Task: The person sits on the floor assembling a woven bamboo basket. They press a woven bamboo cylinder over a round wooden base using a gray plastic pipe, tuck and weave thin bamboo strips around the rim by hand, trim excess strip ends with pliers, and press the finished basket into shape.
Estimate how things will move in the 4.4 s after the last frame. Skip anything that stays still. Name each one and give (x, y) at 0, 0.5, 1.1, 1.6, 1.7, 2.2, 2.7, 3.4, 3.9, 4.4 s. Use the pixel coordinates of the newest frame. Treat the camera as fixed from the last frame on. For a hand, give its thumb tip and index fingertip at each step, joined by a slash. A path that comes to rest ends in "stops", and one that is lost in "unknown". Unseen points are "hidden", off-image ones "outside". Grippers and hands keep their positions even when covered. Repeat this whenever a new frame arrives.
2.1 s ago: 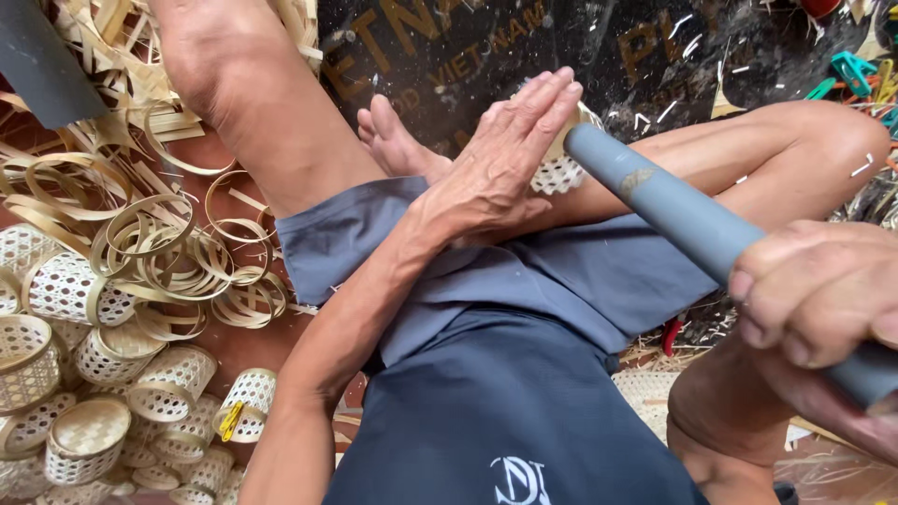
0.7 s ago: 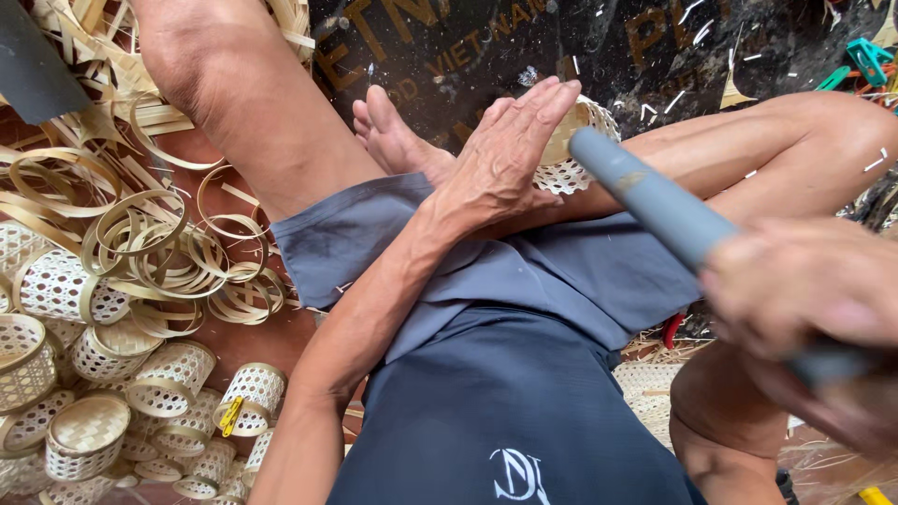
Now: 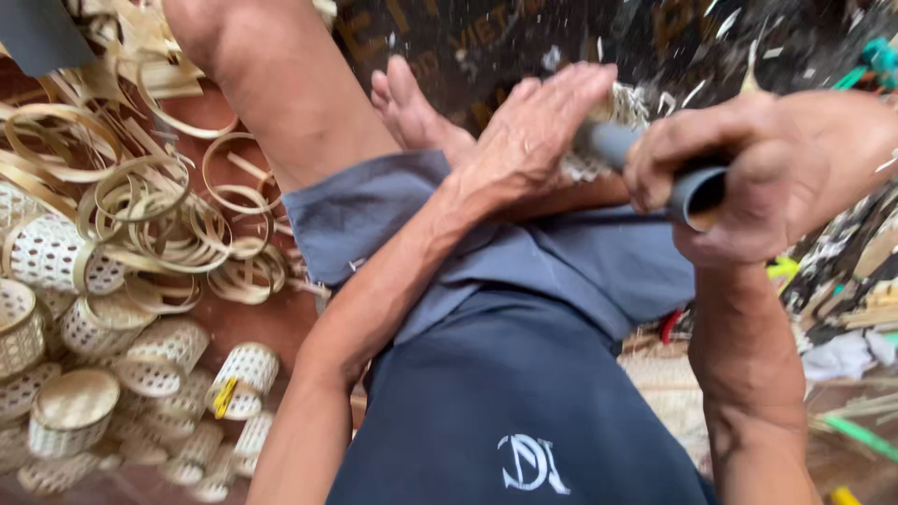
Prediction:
small woven bamboo basket: (600, 133) (597, 128) (508, 76) (508, 93) (507, 98) (506, 103) (506, 111) (485, 81) (515, 53) (518, 65)
slim gray plastic pipe: (652, 166) (701, 169) (746, 58) stops
left hand: (585, 166)/(616, 66) (585, 163)/(618, 47) (392, 74)/(495, 36) (427, 79)/(480, 50) (418, 87)/(442, 45) (410, 88)/(444, 46) (434, 86)/(507, 73) (482, 156)/(398, 36) (530, 120)/outside (501, 50)/(497, 8)
right hand: (698, 190)/(697, 199) (701, 266)/(679, 205) (601, 58)/(623, 21) (518, 111)/(541, 23) (513, 115)/(536, 31) (508, 115)/(537, 42) (553, 87)/(540, 47) (582, 74)/(577, 47) (565, 45)/(561, 25) (548, 42)/(547, 12)

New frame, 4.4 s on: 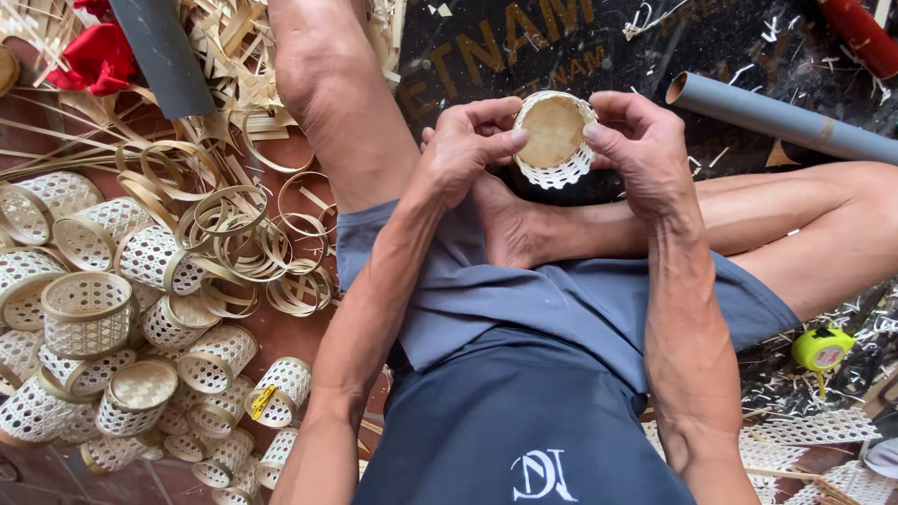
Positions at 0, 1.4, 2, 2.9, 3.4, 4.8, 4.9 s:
small woven bamboo basket: (554, 139) (567, 142) (580, 138) (565, 145) (575, 150) (560, 118) (560, 118)
left hand: (539, 126)/(539, 93) (549, 147)/(535, 120) (564, 122)/(543, 77) (566, 83)/(568, 75) (565, 119)/(560, 86) (504, 51)/(501, 15) (471, 55)/(468, 25)
right hand: (581, 121)/(582, 98) (595, 146)/(606, 122) (608, 132)/(622, 107) (564, 104)/(584, 97) (616, 105)/(613, 94) (699, 7)/(703, 5) outside

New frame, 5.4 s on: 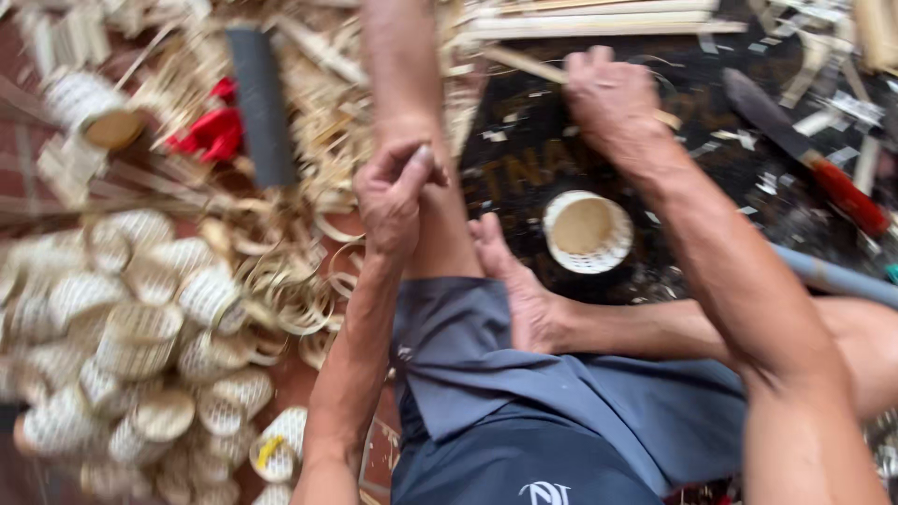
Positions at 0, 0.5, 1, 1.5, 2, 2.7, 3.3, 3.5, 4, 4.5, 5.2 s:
slim gray plastic pipe: (811, 271) (811, 271) (804, 288) (833, 222) outside outside (763, 332) (744, 411) (638, 317) (293, 75) (357, 89)
thin flat bamboo strip: (581, 86) (677, 52) outside (883, 384) (802, 338) (669, 502) (680, 346) (668, 422) (582, 359) (524, 313) (365, 347)
left hand: (429, 139)/(434, 126) (317, 67)/(263, 21) (754, 282)/(774, 257) (730, 272)/(733, 260) (671, 449)/(656, 420) (614, 478)/(640, 466) (662, 375)/(681, 322) (627, 393)/(641, 418) (545, 341)/(566, 354) (305, 101)/(306, 119) (170, 327)/(217, 301)
right hand: (569, 68)/(571, 58) (658, 57)/(667, 44) outside outside/(865, 366) (832, 386)/(804, 348) (698, 483)/(686, 475) (718, 376)/(737, 333) (696, 463)/(698, 390) (616, 391)/(619, 309) (516, 329)/(527, 311) (518, 319)/(508, 296)

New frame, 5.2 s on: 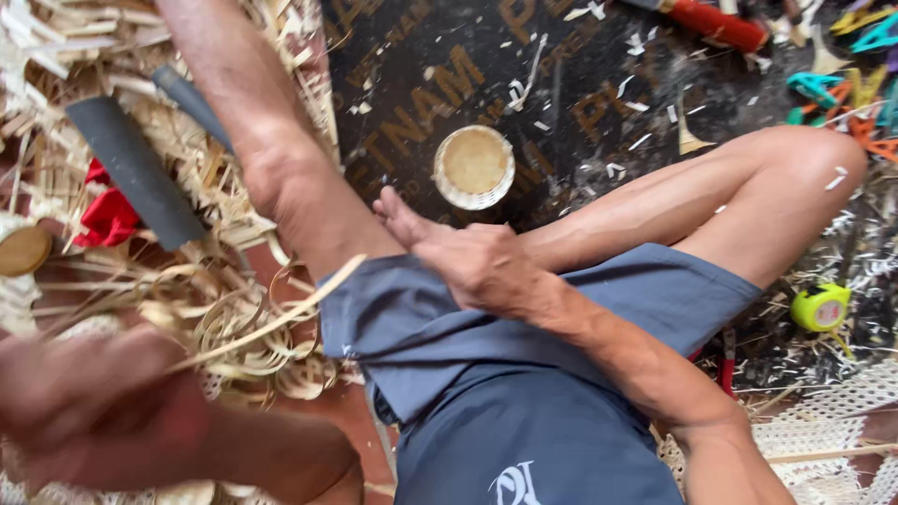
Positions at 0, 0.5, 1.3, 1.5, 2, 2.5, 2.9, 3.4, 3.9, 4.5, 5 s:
thin flat bamboo strip: (239, 341) (344, 211) (361, 210) (361, 215) (364, 223) (355, 260) (430, 225) (198, 272) (341, 262) (358, 261) (341, 266)
dark metal pliers: outside outside (422, 225) (407, 256) (444, 306) (417, 324) (507, 218) (431, 226) (336, 332) (395, 315) (406, 310)
left hand: outside/(19, 348) (368, 226)/(375, 200) (430, 188)/(435, 171) (436, 196)/(438, 178) (454, 255)/(443, 248) (456, 282)/(436, 278) (329, 281)/(331, 266) (69, 304)/(79, 269) (423, 252)/(417, 233) (447, 265)/(438, 255) (423, 265)/(425, 248)
right hand: (437, 264)/(415, 246) outside (524, 235)/(515, 218) (522, 228)/(505, 205) (539, 307)/(513, 296) (525, 316)/(490, 290) (567, 237)/(551, 202) (507, 227)/(496, 206) (486, 257)/(502, 230) (502, 265)/(521, 246) (500, 268)/(528, 261)

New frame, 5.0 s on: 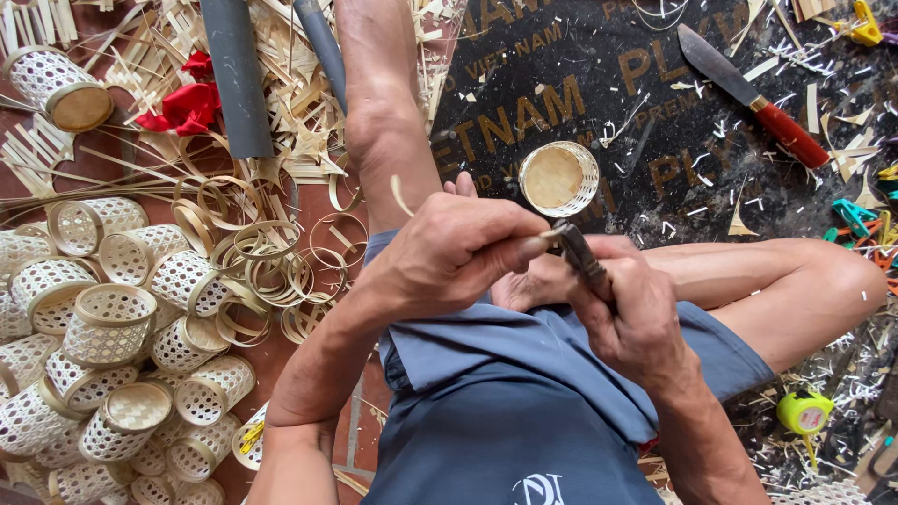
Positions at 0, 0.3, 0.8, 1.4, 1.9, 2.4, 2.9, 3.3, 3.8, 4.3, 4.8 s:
small woven bamboo basket: (558, 178) (558, 178) (558, 178) (558, 178) (558, 178) (565, 203) (555, 234) stops
thin flat bamboo strip: (463, 227) (471, 232) (468, 240) (421, 198) (598, 220) (630, 249) (653, 271) (623, 264) (558, 209) stops
dark metal pliers: (586, 267) (575, 281) (574, 280) (850, 117) hidden hidden hidden hidden hidden hidden hidden
left hand: (540, 250)/(543, 237) (545, 261)/(537, 253) (546, 264)/(530, 257) (313, 168)/(359, 165) (442, 143)/(486, 148) (532, 193)/(536, 174) (524, 219)/(545, 196) (501, 286)/(518, 269) (531, 296)/(546, 276) stops
right hand: (570, 283)/(600, 286) (566, 299)/(559, 295) (565, 304)/(562, 298) (482, 209)/(458, 205) (741, 225)/(710, 208) unknown

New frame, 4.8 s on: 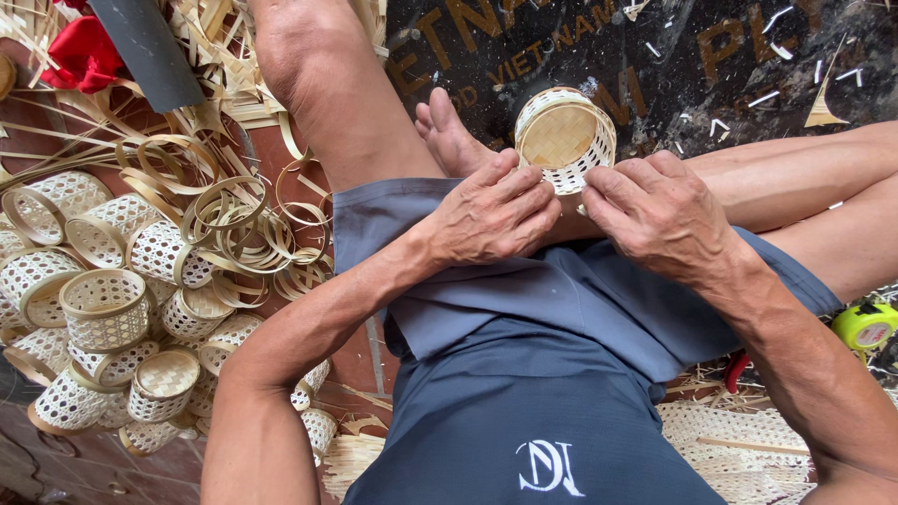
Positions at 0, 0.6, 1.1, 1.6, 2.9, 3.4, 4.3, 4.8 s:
left hand: (540, 228)/(555, 201) (555, 211)/(555, 181) (523, 201)/(545, 175) (545, 188)/(548, 159) (532, 185)/(531, 174) (530, 199)/(532, 181) (522, 206)/(549, 180) (525, 204)/(552, 179)
right hand: (604, 218)/(590, 189) (598, 216)/(586, 190) (583, 234)/(573, 209) (589, 221)/(582, 202) (563, 188)/(561, 163) (578, 181)/(565, 171) (570, 179)/(576, 158) (588, 122)/(601, 97)

